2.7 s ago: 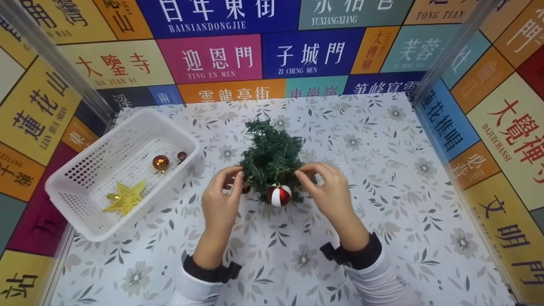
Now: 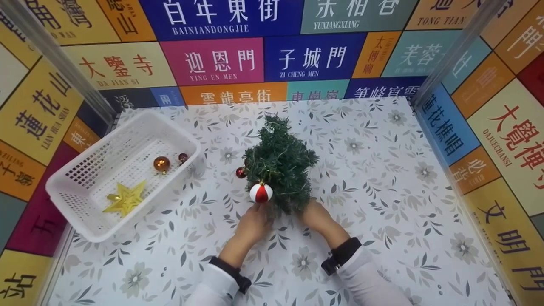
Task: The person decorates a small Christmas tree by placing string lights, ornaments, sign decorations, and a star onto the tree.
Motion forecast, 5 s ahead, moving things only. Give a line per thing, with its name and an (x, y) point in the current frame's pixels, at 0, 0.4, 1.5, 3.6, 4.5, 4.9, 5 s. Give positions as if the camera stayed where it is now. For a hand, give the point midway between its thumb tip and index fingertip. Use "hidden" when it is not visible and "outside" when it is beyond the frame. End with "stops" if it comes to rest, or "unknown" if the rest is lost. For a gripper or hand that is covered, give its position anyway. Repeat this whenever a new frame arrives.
shiny gold ball ornament: (162, 164) (162, 164) (162, 164) hidden (161, 148) (171, 144) (178, 148)
left hand: (275, 207) (270, 200) (216, 170) (179, 166) (168, 141) (178, 138) (182, 141)
right hand: (302, 202) (296, 207) (326, 188) (346, 184) (345, 176) (348, 169) (349, 168)

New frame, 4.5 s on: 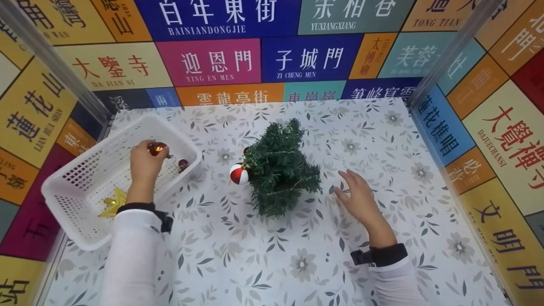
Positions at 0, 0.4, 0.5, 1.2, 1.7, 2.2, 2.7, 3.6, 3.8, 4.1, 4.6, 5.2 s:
shiny gold ball ornament: (157, 150) (168, 146) (175, 150) (224, 184) (256, 209) (267, 223) (270, 229) (277, 234) (283, 230) (276, 228) (285, 221) (283, 217)
left hand: (165, 143) (175, 140) (179, 143) (234, 178) (267, 204) (277, 218) (283, 225) (287, 220) (285, 217) (282, 207) (277, 196) (273, 193)
right hand: (343, 177) (346, 170) (347, 169) (328, 181) (297, 201) (296, 213) (296, 213) (286, 218) (287, 215) (287, 208) (287, 195) (285, 192)

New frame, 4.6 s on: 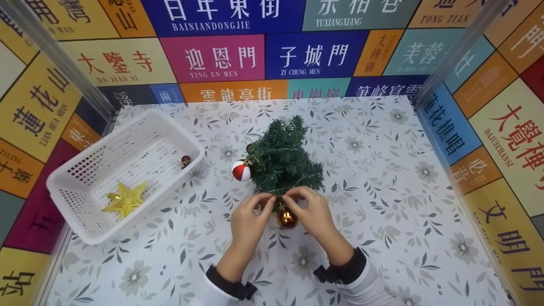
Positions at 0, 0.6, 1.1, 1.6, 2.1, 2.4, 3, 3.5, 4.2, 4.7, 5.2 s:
shiny gold ball ornament: (287, 218) (285, 214) (282, 218) (271, 224) (272, 220) stops
left hand: (279, 194) (275, 190) (273, 191) (275, 195) (271, 196) (260, 191) (201, 167) (181, 153) (195, 162) (191, 164) (186, 166)
right hand: (289, 193) (287, 190) (284, 194) (281, 201) (281, 202) (290, 196) (334, 175) (342, 170) (338, 175) stops

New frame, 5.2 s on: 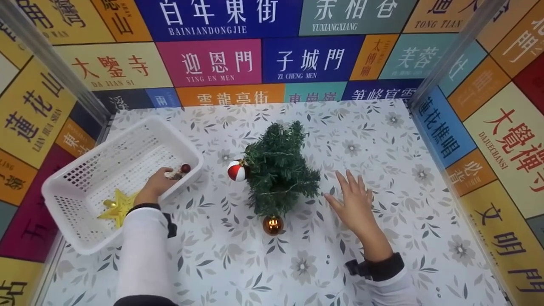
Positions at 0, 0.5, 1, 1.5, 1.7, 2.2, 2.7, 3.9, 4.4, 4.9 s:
white-tipped pine cone ornament: (173, 174) (160, 164) (164, 154) (196, 163) (210, 172) (248, 197) (278, 216) (292, 214) (281, 214) (285, 209)
left hand: (183, 171) (171, 159) (172, 148) (203, 160) (217, 169) (255, 195) (284, 213) (296, 209) (286, 199) (286, 198)
right hand: (337, 180) (339, 179) (339, 175) (340, 174) (337, 174) (322, 182) (308, 194) (304, 200) (286, 197) (290, 196)

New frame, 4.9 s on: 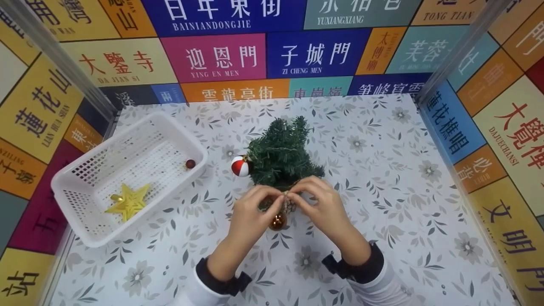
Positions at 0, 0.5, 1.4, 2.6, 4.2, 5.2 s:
white-tipped pine cone ornament: (288, 205) (298, 194) (300, 185) (305, 188) (296, 188) (296, 188)
left hand: (289, 193) (298, 182) (296, 166) (295, 168) (232, 177) (273, 212)
right hand: (294, 192) (309, 184) (309, 160) (307, 168) (339, 156) (303, 189)

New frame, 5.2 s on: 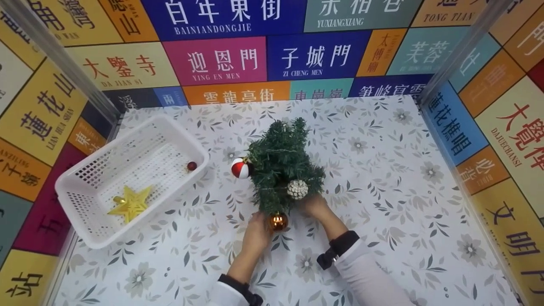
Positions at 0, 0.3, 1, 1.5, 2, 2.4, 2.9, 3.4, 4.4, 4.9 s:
left hand: (274, 214) (279, 215) (279, 211) (276, 204) (267, 190) (266, 186) (242, 174) (196, 152) unknown
right hand: (304, 191) (303, 191) (299, 192) (300, 206) (295, 202) (295, 197) (323, 189) (345, 176) stops

